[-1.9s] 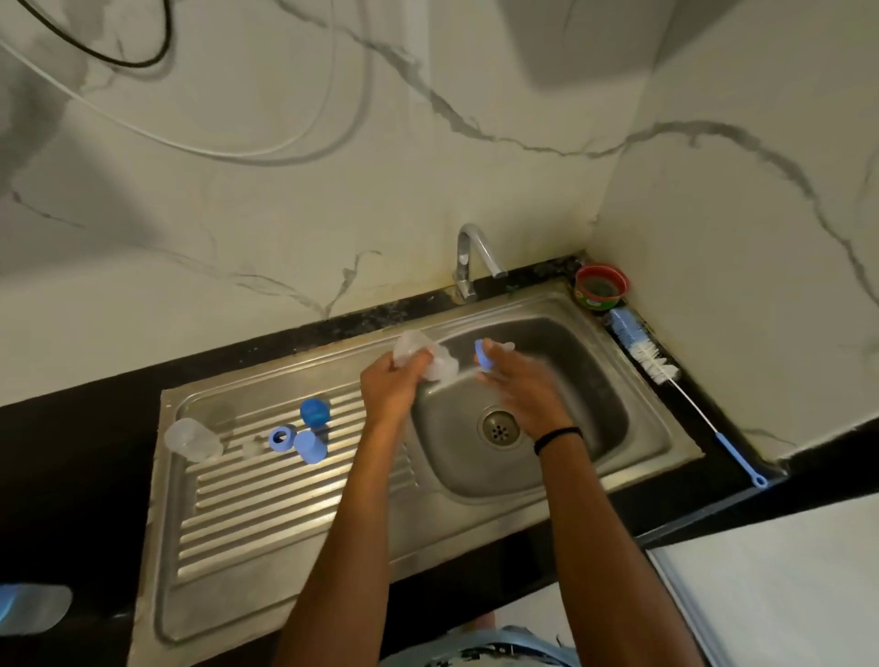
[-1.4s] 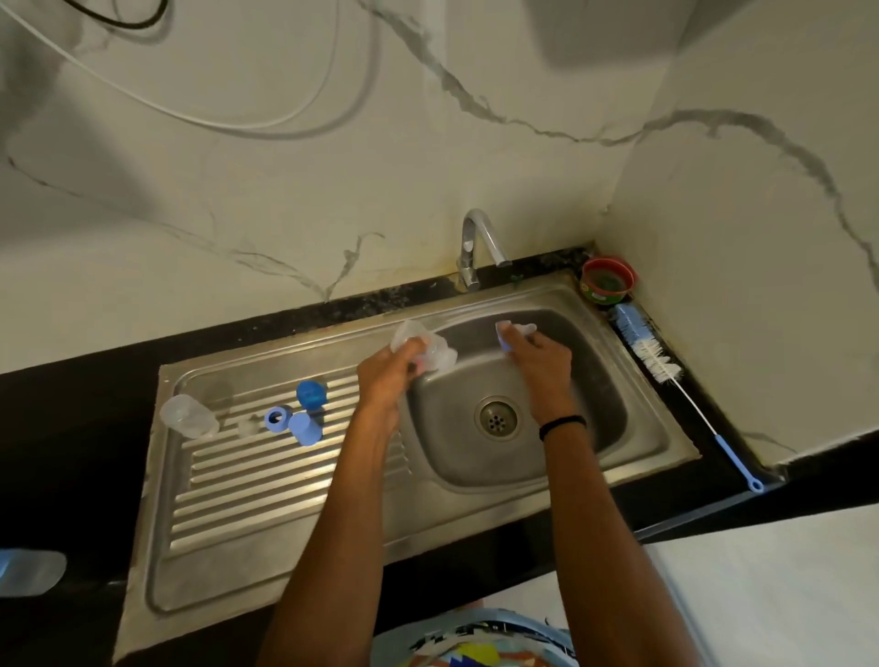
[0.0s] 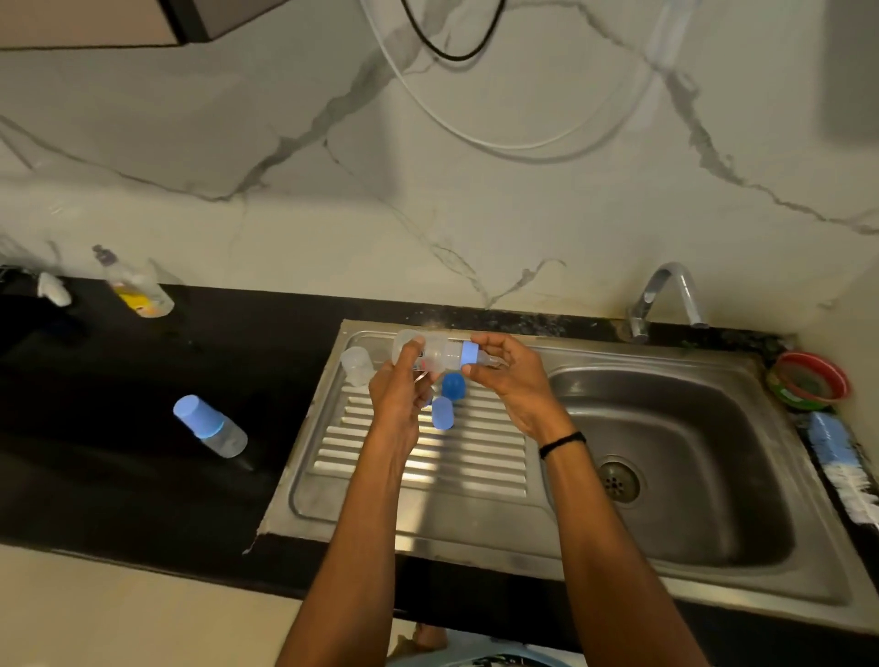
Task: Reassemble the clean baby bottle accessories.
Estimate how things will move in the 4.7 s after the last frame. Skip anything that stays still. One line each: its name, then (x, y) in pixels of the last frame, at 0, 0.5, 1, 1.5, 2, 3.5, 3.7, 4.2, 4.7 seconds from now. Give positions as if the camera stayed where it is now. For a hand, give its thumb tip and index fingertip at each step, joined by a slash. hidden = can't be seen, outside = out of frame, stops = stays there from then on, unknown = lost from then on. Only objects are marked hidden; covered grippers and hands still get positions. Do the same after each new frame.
clear baby bottle body: (429, 351) (407, 358) (412, 360) (409, 363) (402, 371) (366, 415) (376, 412) (385, 409) (370, 375)
blue collar with fitted nipple: (471, 355) (444, 362) (447, 361) (440, 375) (433, 368) (358, 388) (368, 384) (380, 383) (367, 346)
light blue bottle cap: (442, 413) (442, 413) (442, 413) (442, 413) (442, 413) (442, 413) (442, 413) (443, 409) (444, 348)
left hand: (422, 342)/(416, 349) (407, 352)/(398, 355) (409, 354)/(403, 359) (404, 362)/(402, 350) (394, 353)/(399, 347) (374, 411)/(369, 399) (383, 407)/(379, 396) (393, 401)/(386, 394) (376, 367)/(374, 362)
right hand: (464, 372)/(473, 343) (438, 373)/(444, 353) (439, 384)/(447, 349) (436, 368)/(437, 373) (428, 375)/(427, 367) (460, 390)/(459, 403) (458, 390)/(462, 403) (422, 423)/(440, 406) (445, 328)/(449, 334)

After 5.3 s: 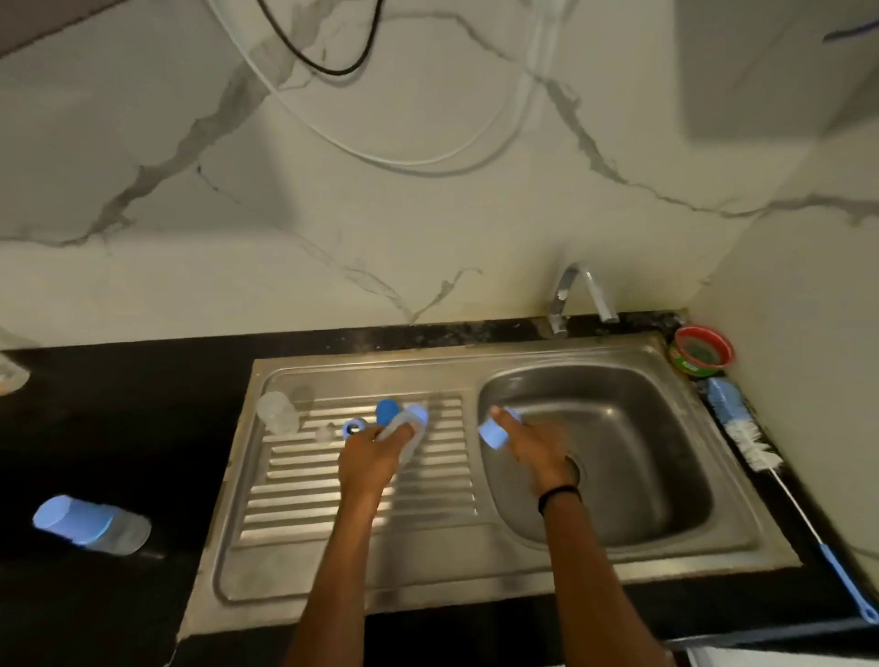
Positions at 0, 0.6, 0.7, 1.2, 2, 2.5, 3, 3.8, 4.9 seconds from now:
clear baby bottle body: (401, 432) (389, 406) (392, 393) (373, 388) (335, 406) (338, 408) (347, 415) (275, 502) (132, 456)
blue collar with fitted nipple: (416, 415) (422, 405) (429, 384) (408, 376) (366, 395) (367, 394) (368, 392) (262, 471) (113, 443)
light blue bottle cap: (496, 429) (521, 392) (521, 386) (463, 371) (392, 388) (391, 383) (391, 376) (258, 442) (102, 429)
left hand: (419, 415)/(403, 435) (418, 392)/(381, 390) (411, 385)/(376, 385) (371, 372)/(366, 382) (331, 391)/(328, 398) (335, 394)/(331, 402) (333, 400)/(342, 411) (251, 508)/(259, 499) (181, 468)/(129, 458)
right hand: (496, 401)/(501, 425) (519, 375)/(519, 386) (520, 370)/(518, 380) (467, 371)/(467, 359) (399, 390)/(396, 373) (396, 383)/(392, 368) (377, 377)/(381, 369) (258, 489)/(257, 449) (141, 459)/(137, 436)

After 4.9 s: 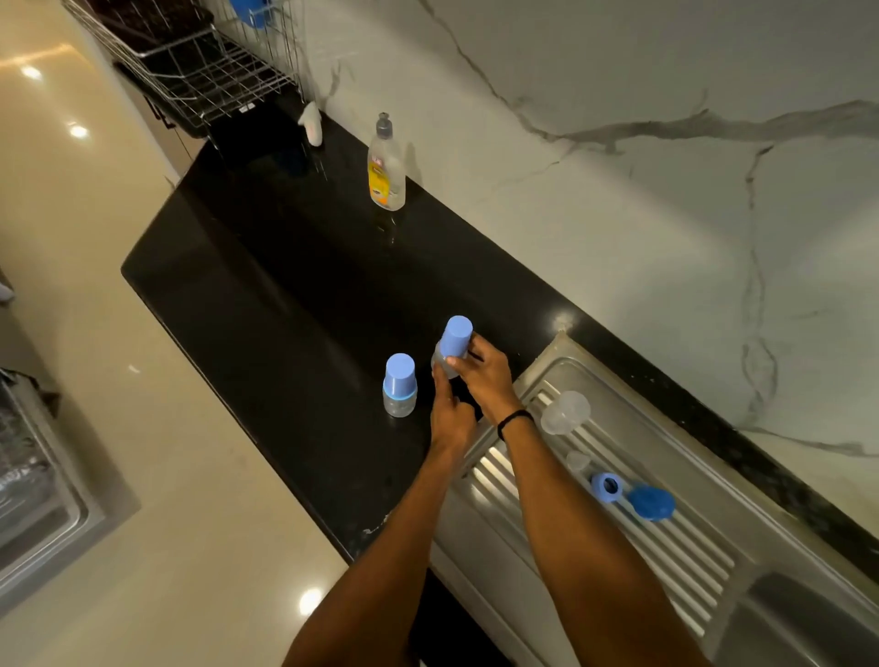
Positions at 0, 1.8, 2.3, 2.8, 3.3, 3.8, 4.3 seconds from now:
clear baby bottle body: (446, 359) (461, 370) stops
blue bottle collar ring: (607, 487) (599, 482) (698, 501) (789, 578) (850, 617) (761, 591) (752, 582)
clear silicone nipple: (578, 462) (590, 472) (645, 470) (682, 509) (690, 534) (702, 574) (680, 535)
left hand: (466, 399)/(439, 354) (583, 476)/(588, 454) (643, 457)/(643, 460) (683, 505)/(685, 515) (686, 528)/(683, 530) (727, 566)/(709, 556) (684, 539)/(682, 534)
right hand: (447, 366)/(454, 340) (604, 498)/(610, 470) (741, 504)/(717, 497) (841, 611)/(795, 575) (829, 641)/(805, 623) (781, 610)/(751, 610) (772, 589)/(762, 575)

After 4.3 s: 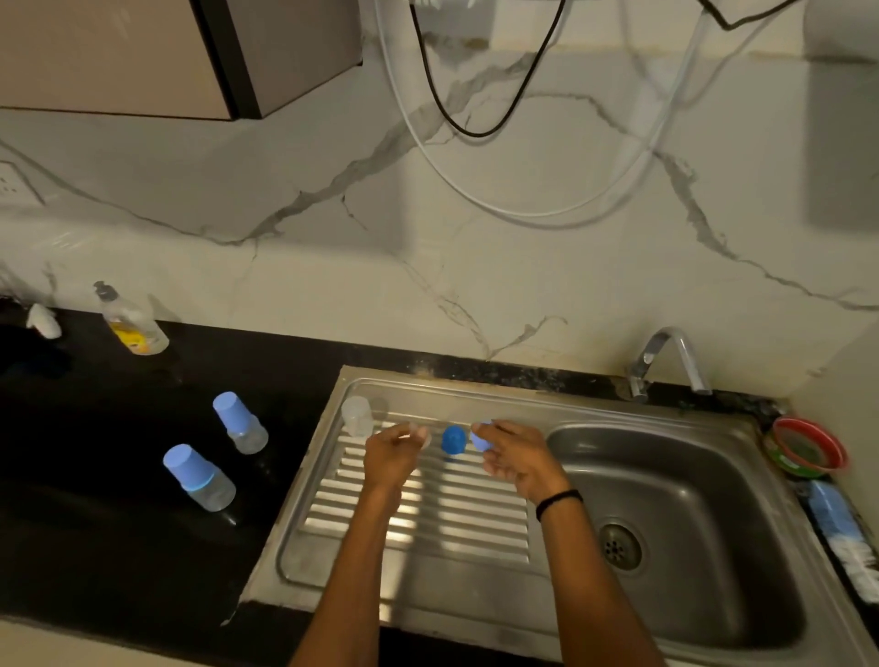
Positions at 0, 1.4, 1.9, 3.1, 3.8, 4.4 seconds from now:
clear baby bottle body: (357, 415) (357, 415) (357, 415) (357, 415) (356, 409) (365, 434)
blue bottle collar ring: (482, 436) (437, 427) (472, 406) (433, 434) (451, 422) (481, 421)
left hand: (428, 437)/(425, 435) (435, 425)/(433, 415) (417, 443)/(421, 426) (453, 451)/(435, 411) (378, 413)/(346, 391) (378, 416)/(350, 425)
right hand: (476, 428)/(477, 426) (446, 429)/(443, 425) (478, 419)/(482, 416) (438, 414)/(427, 430) (446, 415)/(450, 410) (459, 415)/(464, 426)

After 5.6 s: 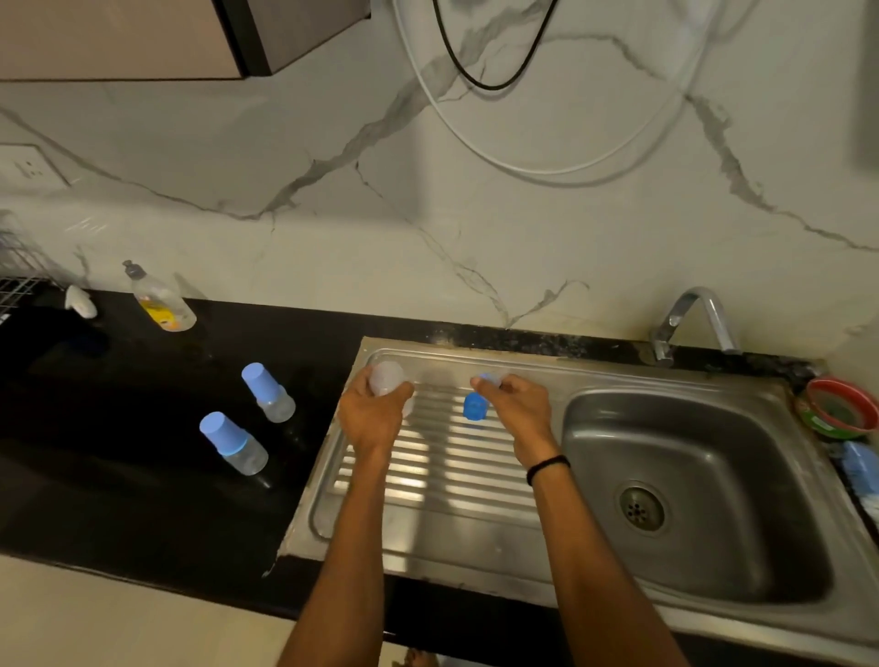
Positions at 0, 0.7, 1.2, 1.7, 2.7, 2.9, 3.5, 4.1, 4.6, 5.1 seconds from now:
clear baby bottle body: (390, 384) (408, 392) (394, 394) (397, 396) (409, 394) (408, 395) (398, 401) stops
blue bottle collar ring: (488, 382) (475, 384) (491, 372) (477, 377) (448, 400) (445, 396) (432, 412) (431, 398) (432, 406) (431, 412)
clear silicone nipple: hidden hidden hidden hidden (467, 403) (466, 399) (458, 399) (450, 400) (453, 407) (427, 390)
left hand: (414, 380)/(387, 371) (415, 384)/(384, 373) (410, 385)/(386, 381) (405, 386)/(381, 377) (396, 376)/(387, 387) (395, 379)/(384, 389) (389, 388)/(395, 390) (392, 386)/(385, 390) (391, 387)/(385, 400) (392, 394)/(389, 385)
right hand: (476, 378)/(481, 389) (471, 376)/(475, 385) (481, 370)/(483, 374) (478, 367)/(476, 371) (444, 414)/(449, 386) (442, 413)/(445, 382) (434, 403)/(429, 400) (428, 413)/(431, 386) (427, 419)/(427, 390) (429, 395)/(429, 413)

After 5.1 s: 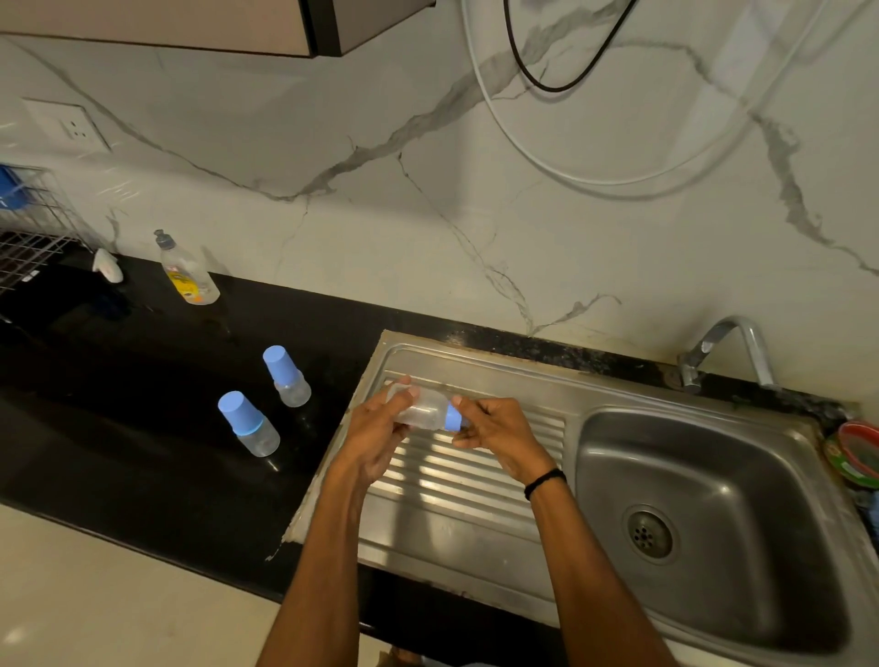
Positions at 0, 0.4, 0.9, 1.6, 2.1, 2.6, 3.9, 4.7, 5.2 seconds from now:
clear baby bottle body: (420, 407) (417, 413) (382, 401) (329, 369) (350, 376) (337, 345) (334, 358) (343, 358) (350, 361)
blue bottle collar ring: (453, 417) (451, 415) (400, 375) (343, 346) (364, 354) (337, 310) (355, 372) (376, 360) (380, 368)
clear silicone nipple: (451, 394) (433, 379) (410, 361) (354, 331) (375, 339) (337, 290) hidden (394, 361) hidden
dark blue bottle cap: (492, 413) (492, 413) (492, 413) (492, 413) (481, 370) (467, 311) (445, 346) (457, 341) (440, 342)
left hand: (416, 393)/(412, 383) (411, 406)/(411, 387) (360, 391)/(375, 391) (347, 375)/(327, 359) (368, 381)/(352, 368) (341, 340)/(359, 346) (349, 344)/(338, 356) (354, 354)/(327, 352) (370, 359)/(339, 353)
right hand: (453, 399)/(451, 416) (450, 405)/(445, 410) (378, 407)/(389, 379) (331, 373)/(341, 351) (454, 386)/(471, 382) (470, 302)/(457, 305) (439, 339)/(441, 358) (447, 338)/(451, 353) (434, 336)/(439, 346)

